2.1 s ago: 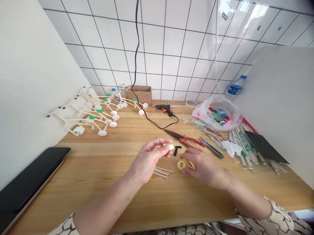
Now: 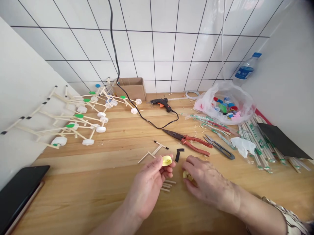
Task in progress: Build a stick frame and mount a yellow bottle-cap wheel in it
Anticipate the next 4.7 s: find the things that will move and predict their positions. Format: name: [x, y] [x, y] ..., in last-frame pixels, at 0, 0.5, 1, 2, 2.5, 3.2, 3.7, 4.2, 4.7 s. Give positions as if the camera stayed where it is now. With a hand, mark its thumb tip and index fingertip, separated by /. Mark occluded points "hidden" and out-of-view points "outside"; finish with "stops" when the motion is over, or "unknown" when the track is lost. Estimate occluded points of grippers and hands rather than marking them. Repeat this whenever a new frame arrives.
yellow bottle cap: [167, 161] [178, 171] [179, 170] [177, 175] [177, 172] [177, 175] [175, 172] [178, 176] [176, 170]
left hand: [165, 156]/[172, 157] [177, 169]/[179, 167] [178, 170]/[176, 173] [179, 172]/[173, 180] [180, 171]/[173, 179] [180, 172]/[175, 180] [177, 170]/[177, 165] [181, 175]/[180, 169] [177, 172]/[178, 163]
right hand: [188, 178]/[185, 176] [177, 171]/[181, 174] [181, 171]/[181, 173] [182, 176]/[181, 182] [181, 175]/[182, 177] [182, 175]/[179, 181] [177, 174]/[175, 175] [182, 177]/[183, 182] [184, 169]/[183, 173]

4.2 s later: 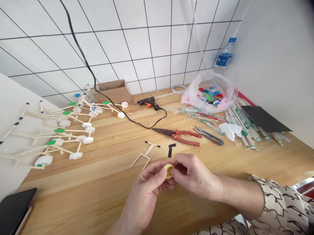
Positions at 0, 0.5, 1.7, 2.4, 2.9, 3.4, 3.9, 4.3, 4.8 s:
yellow bottle cap: [168, 171] [163, 166] [168, 169] [166, 171] [167, 173] [167, 174] [169, 175] stops
left hand: [169, 170]/[169, 165] [164, 168]/[166, 159] [171, 172]/[171, 164] stops
right hand: [173, 171]/[175, 176] [172, 164]/[172, 168] [174, 171]/[170, 175] [175, 172]/[171, 177] [176, 171]/[172, 178] [177, 171]/[173, 180] [178, 164]/[178, 170] [174, 172]/[174, 167] [175, 169]/[176, 174]

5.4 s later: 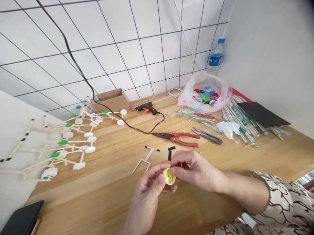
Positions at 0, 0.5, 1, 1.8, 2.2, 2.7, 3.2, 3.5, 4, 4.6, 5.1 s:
yellow bottle cap: [169, 176] [172, 178] [164, 174] [149, 163] [150, 163] [153, 163] [157, 165] [158, 166] [159, 168] [160, 170] [162, 173]
grey metal snips: [208, 136] [208, 136] [206, 134] [204, 132] [207, 122] [183, 159] [176, 167] [172, 167] [171, 169] [171, 172] [171, 175]
left hand: [164, 175]/[168, 167] [172, 184]/[172, 171] [169, 180]/[166, 170] [145, 161]/[153, 157] [147, 162]/[154, 157] [149, 160]/[156, 159] [155, 165]/[158, 161] [156, 166]/[159, 161] [161, 170]/[160, 163] [163, 174]/[159, 166] [161, 177]/[160, 167]
right hand: [169, 170]/[172, 178] [173, 172]/[174, 176] [194, 137]/[195, 143] [205, 135]/[206, 133] [206, 127]/[201, 127] [178, 157]/[182, 169] [172, 169]/[189, 177] [173, 168]/[181, 179] [174, 172]/[178, 177] [175, 175]/[178, 179] [171, 177]/[180, 192]

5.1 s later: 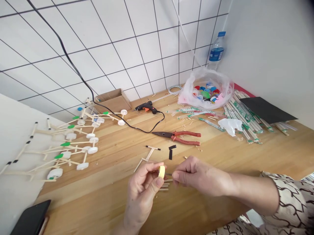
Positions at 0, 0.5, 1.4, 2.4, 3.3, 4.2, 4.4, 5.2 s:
yellow bottle cap: [162, 172] [159, 172] [154, 163] [157, 164] [163, 169] [166, 168] stops
yellow bottle cap: [182, 171] [182, 171] [182, 171] [182, 171] [169, 171] [170, 168] stops
grey metal snips: [171, 174] [174, 177] [178, 154] [205, 131] stops
left hand: [161, 176]/[160, 166] [157, 176]/[157, 164] [150, 161]/[158, 158] [158, 168]/[159, 156] [164, 171]/[164, 160] [167, 173]/[167, 162] [167, 171]/[169, 163] [168, 175]/[168, 162]
right hand: [171, 176]/[181, 192] [168, 172]/[178, 193] [178, 156]/[186, 166] [187, 160]/[181, 154] [167, 178]/[169, 168] [168, 175]/[170, 166] stops

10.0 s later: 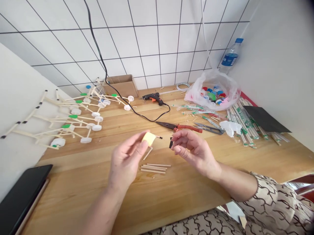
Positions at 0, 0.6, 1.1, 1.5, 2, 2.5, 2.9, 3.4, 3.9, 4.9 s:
yellow bottle cap: [147, 138] [140, 137] [151, 142] [161, 147] [163, 149] [163, 151] [165, 152] [165, 153] [168, 158] [169, 159]
yellow bottle cap: [152, 139] [144, 137] [154, 143] [164, 149] [167, 151] [167, 153] [169, 154] [171, 154] [173, 157] [173, 158]
short wooden stick: hidden [186, 152] [184, 147] [170, 155] [171, 153] [171, 156] hidden hidden hidden hidden
left hand: [149, 144]/[148, 133] [140, 138]/[142, 130] [152, 142]/[155, 137] [161, 146]/[165, 143] [164, 149]/[167, 145] [164, 155]/[164, 146] [165, 157]/[165, 148] [169, 157]/[167, 147] [171, 164]/[168, 151] [174, 166]/[169, 155]
right hand: [174, 148]/[174, 140] [187, 144]/[189, 148] [189, 149]/[189, 152] [178, 156]/[175, 159] [177, 153]/[173, 157] [174, 156]/[174, 161] [175, 155]/[174, 160] [173, 154]/[173, 159] [176, 156]/[175, 163] [178, 155]/[176, 162]

